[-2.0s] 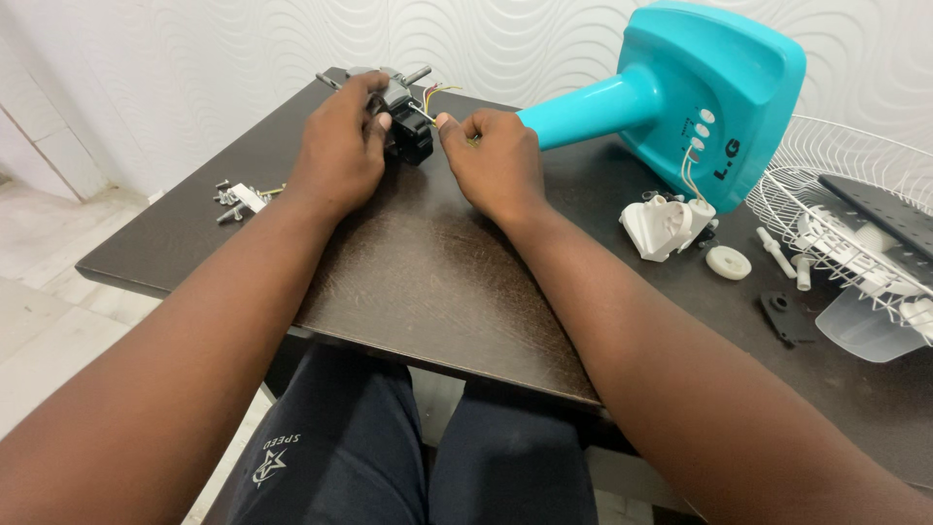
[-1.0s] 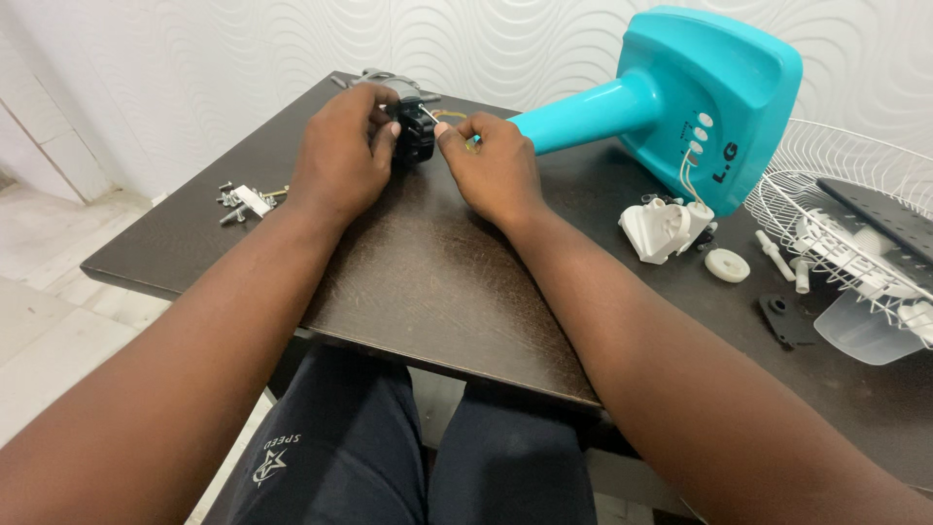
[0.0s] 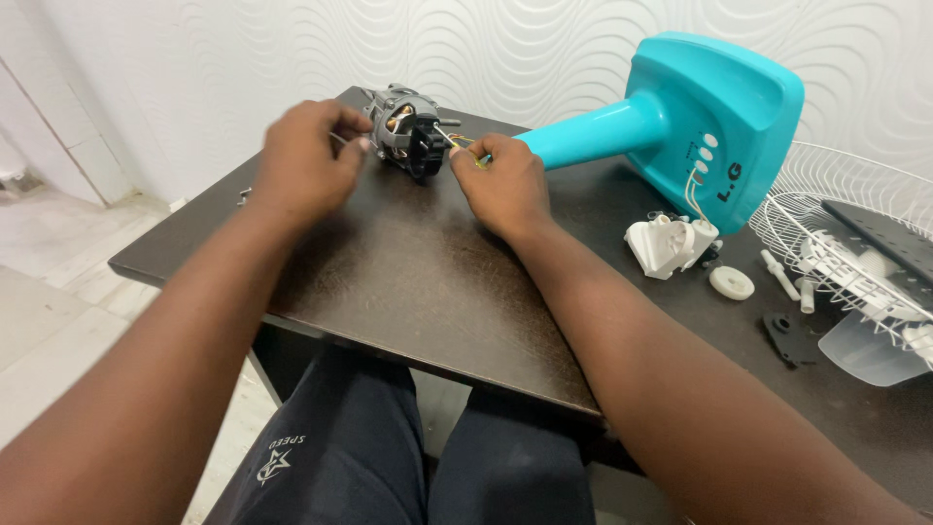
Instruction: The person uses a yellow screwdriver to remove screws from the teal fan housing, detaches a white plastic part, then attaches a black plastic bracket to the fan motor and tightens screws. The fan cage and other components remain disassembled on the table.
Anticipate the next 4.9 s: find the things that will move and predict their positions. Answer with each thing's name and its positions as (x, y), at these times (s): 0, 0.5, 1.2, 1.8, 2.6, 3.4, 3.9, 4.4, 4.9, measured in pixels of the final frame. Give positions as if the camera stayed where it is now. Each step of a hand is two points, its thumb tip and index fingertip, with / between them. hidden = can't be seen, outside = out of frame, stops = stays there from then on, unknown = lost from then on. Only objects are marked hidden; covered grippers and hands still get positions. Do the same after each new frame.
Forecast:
grey fan motor with black bracket: (405, 130) (405, 130) (405, 130) (405, 130) (422, 130) (416, 127) (435, 149) (441, 155) (444, 160)
yellow screwdriver: (458, 146) (456, 149) (454, 145) (449, 142) (478, 128) (485, 118) (482, 118) (470, 126) (474, 121)
small metal screw: hidden hidden hidden (433, 153) (450, 144) hidden hidden hidden hidden
left hand: (364, 143)/(365, 133) (248, 186)/(246, 177) (332, 150)/(320, 151) (429, 152)/(423, 130) (437, 185)/(402, 125) (437, 164)/(390, 121) (446, 203)/(420, 131) (455, 205)/(431, 140) (459, 210)/(436, 144)
right hand: (456, 152)/(470, 165) (453, 155)/(467, 162) (453, 152)/(467, 162) (439, 153)/(438, 157) (458, 145)/(464, 144) (462, 132)/(469, 132) (462, 135)/(468, 130) (454, 145)/(458, 139) (452, 149)/(460, 143)

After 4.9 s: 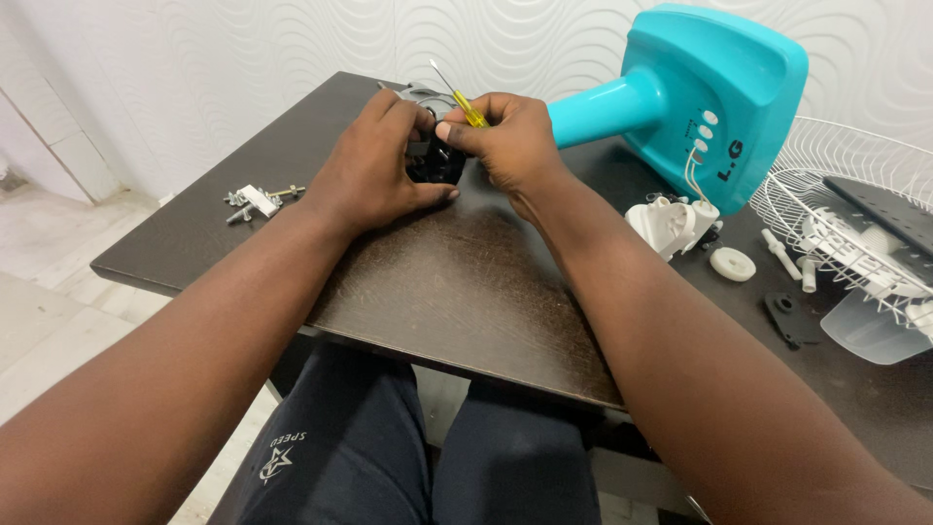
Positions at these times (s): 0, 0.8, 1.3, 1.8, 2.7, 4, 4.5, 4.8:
grey fan motor with black bracket: (430, 141) (429, 138) (423, 129) (403, 118) stops
yellow screwdriver: (462, 101) (467, 106) (464, 105) (446, 125) (451, 124) (450, 126) (436, 124) (446, 130)
left hand: (450, 195)/(424, 127) (449, 191)/(423, 124) (443, 180)/(411, 117) (427, 169)/(388, 109) stops
right hand: (440, 131)/(449, 124) (443, 127)/(459, 128) (470, 112)/(461, 123) (446, 136)/(454, 123) (440, 123)/(450, 107) (441, 121)/(464, 129) (440, 121)/(456, 149) (441, 136)/(458, 129)

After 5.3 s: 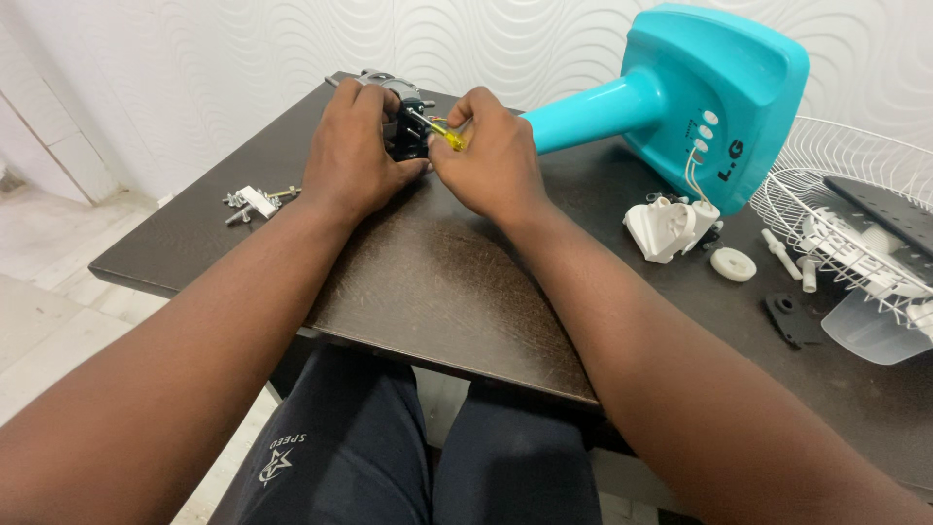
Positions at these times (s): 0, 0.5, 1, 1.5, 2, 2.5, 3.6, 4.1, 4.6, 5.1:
yellow screwdriver: (440, 130) (443, 126) (454, 130) (459, 125) (455, 126) (459, 129) (444, 129) (451, 130) (453, 130) (438, 124)
right hand: (432, 134)/(457, 120) (441, 133)/(459, 117) (436, 123)/(465, 113) (444, 117)/(469, 101) (441, 120)/(465, 114) (437, 122)/(464, 112) (442, 134)/(460, 109) (440, 121)/(460, 116) (440, 123)/(463, 117) (448, 114)/(462, 119)

